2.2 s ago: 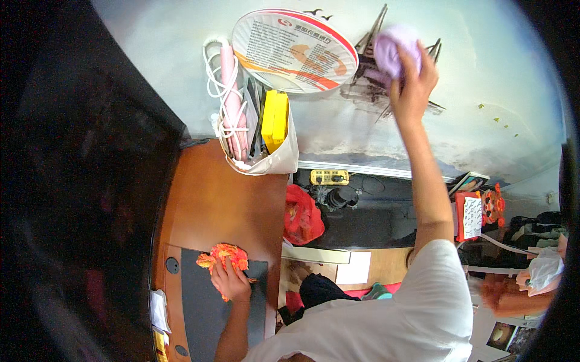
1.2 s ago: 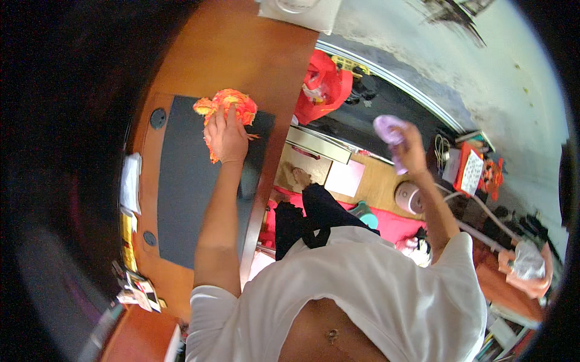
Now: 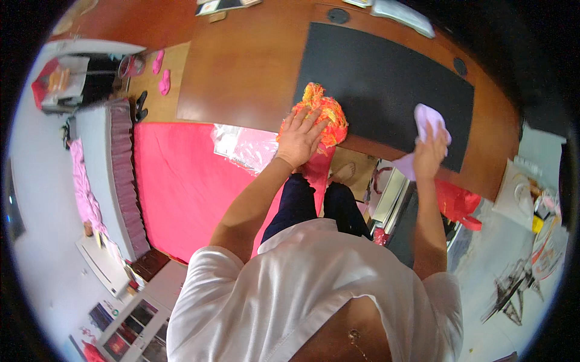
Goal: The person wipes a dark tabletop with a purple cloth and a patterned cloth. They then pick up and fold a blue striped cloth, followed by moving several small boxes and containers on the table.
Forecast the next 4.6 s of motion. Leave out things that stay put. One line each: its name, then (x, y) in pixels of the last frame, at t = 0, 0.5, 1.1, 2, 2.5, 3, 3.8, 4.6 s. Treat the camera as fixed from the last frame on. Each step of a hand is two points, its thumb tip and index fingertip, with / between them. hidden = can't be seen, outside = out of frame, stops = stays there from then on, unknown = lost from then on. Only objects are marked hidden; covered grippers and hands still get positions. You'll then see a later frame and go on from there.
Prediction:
purple cloth: (430, 129) (327, 98) (252, 88) (186, 88) (187, 87) (191, 74) (192, 72) (213, 68)
orange patterned cloth: (319, 118) (190, 90) (207, 100) (160, 171) (140, 170) (127, 128) (136, 90) (175, 37)
left hand: (316, 134)/(322, 116) (218, 97)/(210, 84) (244, 104)/(243, 89) (182, 173)/(179, 166) (163, 174)/(160, 167) (151, 135)/(151, 127) (164, 103)/(169, 93) (199, 68)/(209, 64)
right hand: (418, 140)/(425, 122) (343, 122)/(342, 99) (285, 102)/(276, 85) (225, 89)/(219, 74) (226, 92)/(221, 75) (227, 85)/(229, 67) (222, 96)/(225, 79) (225, 97)/(235, 82)

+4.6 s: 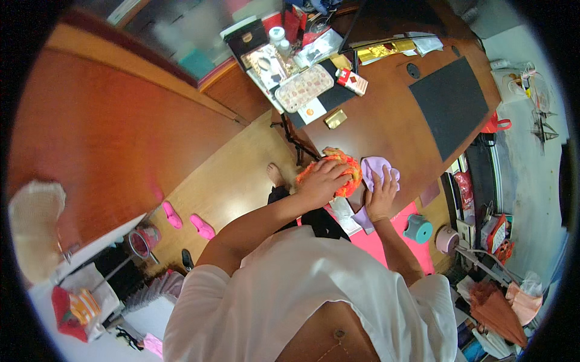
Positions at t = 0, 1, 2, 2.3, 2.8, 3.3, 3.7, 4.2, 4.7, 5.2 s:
purple cloth: (378, 174) (389, 89) (413, 144) stops
orange patterned cloth: (337, 172) (372, 145) (380, 144) stops
red and white cigarette pack: (352, 81) (352, 81) (351, 83) (381, 76) (380, 53) stops
left hand: (337, 186)/(349, 174) (363, 165)/(375, 154) (335, 128)/(343, 122) (343, 121)/(350, 115) (331, 116)/(340, 108) (327, 133)/(330, 116) (318, 119)/(321, 98) (301, 113)/(301, 86) (309, 78)/(301, 49) (335, 15)/outside
right hand: (371, 189)/(374, 172) (382, 104)/(382, 86) (354, 103)/(363, 80) (377, 94)/(391, 81) (378, 69)/(392, 60) (365, 156)/(370, 143) (353, 136)/(356, 120) (343, 130)/(345, 110) (349, 123)/(353, 107) (347, 112)/(348, 95)

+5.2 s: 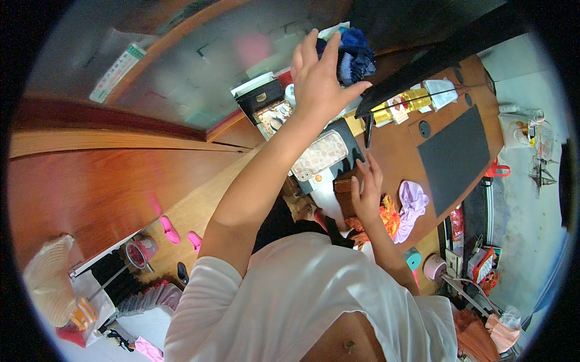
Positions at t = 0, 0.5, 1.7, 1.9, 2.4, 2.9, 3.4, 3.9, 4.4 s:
blue satin hair bow: (349, 59) (340, 47) (379, 178) (387, 177) (377, 182) (379, 176) (390, 190) (388, 205) (406, 202)
navy striped hair bow: hidden hidden hidden (344, 63) (347, 67) (347, 173) (361, 193) (363, 204) (376, 217)
navy ruffled scrunchie: hidden hidden (343, 47) (353, 96) (368, 168) hidden hidden hidden hidden
left hand: (363, 83)/(338, 37) (333, 63)/(322, 43) (338, 48)/(333, 43) (331, 100)/(336, 89) (342, 82)/(341, 69) (320, 168)/(328, 156) (321, 181)/(327, 175) (341, 192)/(344, 185) (362, 200)/(371, 193)
right hand: (356, 178)/(359, 162) (358, 176)/(359, 160) (354, 183)/(356, 165) (362, 184)/(366, 156) (356, 191)/(360, 154) (363, 188)/(358, 159) (372, 189)/(373, 175) (369, 202)/(372, 195) (380, 220)/(391, 207)

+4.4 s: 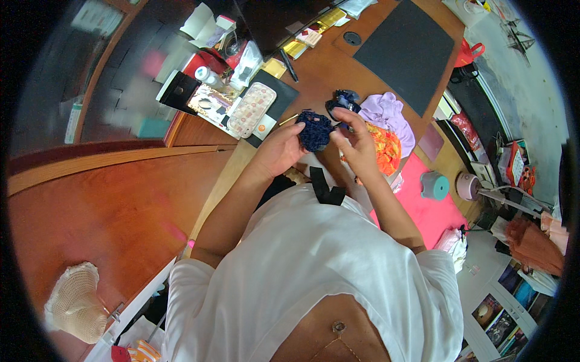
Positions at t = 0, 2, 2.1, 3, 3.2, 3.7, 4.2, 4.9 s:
navy striped hair bow: (316, 130) (331, 129) (335, 135) (321, 132) (322, 133) (322, 129) (325, 128) (329, 129)
navy ruffled scrunchie: hidden (301, 163) (304, 165) (300, 159) (300, 161) (297, 160) (295, 160) (291, 155)
left hand: (299, 123)/(309, 115) (322, 136)/(319, 133) (330, 146)/(326, 138) (308, 133)/(317, 120) (305, 134)/(318, 121) (305, 131)/(314, 120) (308, 118)/(310, 126) (312, 126)/(307, 121)
right hand: (333, 135)/(338, 117) (342, 130)/(341, 125) (342, 127)/(339, 119) (342, 125)/(343, 122) (343, 126)/(344, 121) (348, 126)/(350, 116) (339, 132)/(340, 118) (353, 121)/(340, 121)

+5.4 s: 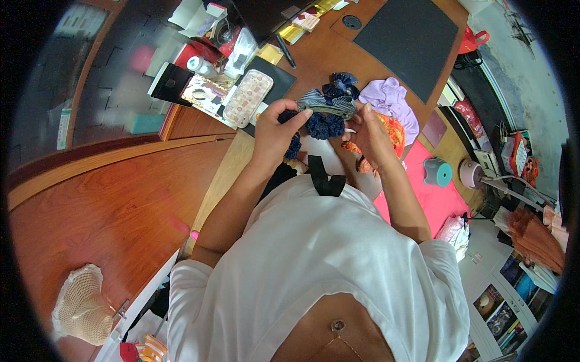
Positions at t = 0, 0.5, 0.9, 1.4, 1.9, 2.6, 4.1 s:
navy striped hair bow: (326, 110) (326, 111) (336, 117) (322, 107) (325, 111) (338, 112) (313, 134)
navy ruffled scrunchie: (291, 140) (294, 147) (306, 130) (294, 143) (292, 141) (305, 135) (269, 163)
left hand: (309, 113)/(302, 114) (308, 115)/(307, 115) (325, 126)/(322, 114) (302, 114)/(304, 108) (301, 117)/(304, 108) (324, 122)/(319, 111) (285, 132)/(291, 126)
right hand: (360, 106)/(345, 104) (342, 124)/(347, 100) (345, 121)/(350, 112) (348, 123)/(352, 99) (341, 129)/(347, 99) (347, 121)/(343, 114) (331, 136)/(333, 120)

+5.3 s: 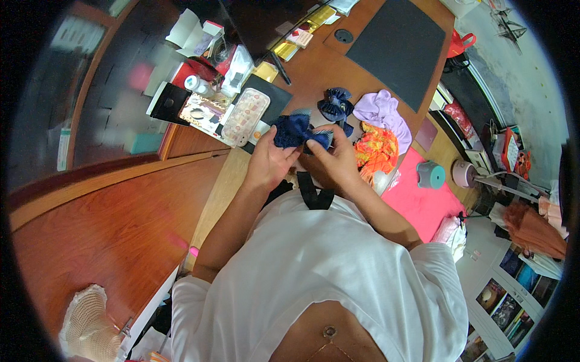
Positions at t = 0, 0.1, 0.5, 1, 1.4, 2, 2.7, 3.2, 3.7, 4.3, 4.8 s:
purple cloth: (383, 114) (383, 114) (383, 114) (383, 114) (383, 114) (375, 105) (339, 57) (333, 53) (334, 105) (335, 107) (359, 37)
orange patterned cloth: (375, 151) (375, 151) (375, 151) (375, 151) (375, 151) (363, 150) (329, 89) (324, 92) (341, 145) (332, 147) (350, 70)
blue satin hair bow: (336, 107) (336, 107) (336, 107) (332, 119) (326, 134) (314, 150) (307, 143) (304, 147) (303, 154) (309, 144) (318, 132)
navy striped hair bow: (301, 133) (298, 136) (291, 146) (293, 126) (300, 130) (295, 145) (288, 143) (285, 147) (282, 151) (288, 141) (295, 132)
left hand: (285, 133)/(287, 122) (290, 134)/(289, 124) (290, 136)/(293, 134) (293, 120)/(300, 116) (293, 123)/(305, 121) (291, 138)/(301, 134) (281, 138)/(290, 133) (279, 142)/(289, 136) (273, 146)/(288, 141) (281, 136)/(294, 132) (291, 127)/(300, 124)
right hand: (308, 144)/(316, 134) (303, 153)/(308, 140) (341, 137)/(329, 99) (339, 141)/(333, 127) (333, 158)/(334, 143) (359, 137)/(366, 110) (336, 71)/(330, 56) (326, 65)/(320, 53) (335, 121)/(323, 108) (331, 125)/(320, 112) (355, 50)/(350, 35)

